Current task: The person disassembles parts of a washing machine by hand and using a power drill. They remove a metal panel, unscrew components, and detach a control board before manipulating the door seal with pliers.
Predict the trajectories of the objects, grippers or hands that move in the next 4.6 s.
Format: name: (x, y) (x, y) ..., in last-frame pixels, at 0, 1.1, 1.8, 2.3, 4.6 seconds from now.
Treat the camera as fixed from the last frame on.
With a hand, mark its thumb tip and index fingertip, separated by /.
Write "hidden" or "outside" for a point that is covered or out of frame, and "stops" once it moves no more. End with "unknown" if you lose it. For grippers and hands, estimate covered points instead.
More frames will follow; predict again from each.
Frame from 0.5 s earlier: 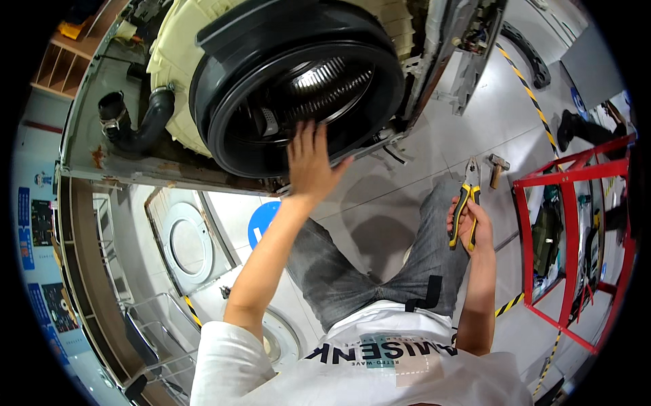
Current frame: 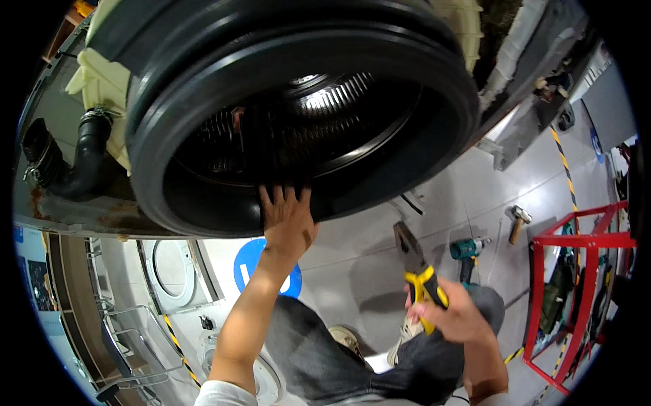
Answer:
yellow and black pliers: (420, 276) (421, 324) (434, 261) (464, 204) (478, 336)
left hand: (315, 219)/(305, 175) (303, 217)/(307, 178) (307, 219)/(300, 176) (376, 248)/(381, 218) (365, 18)/outside
right hand: (417, 313)/(414, 298) (421, 343)/(423, 328) (433, 288)/(445, 280) (469, 221)/(457, 209) (510, 317)/(515, 317)

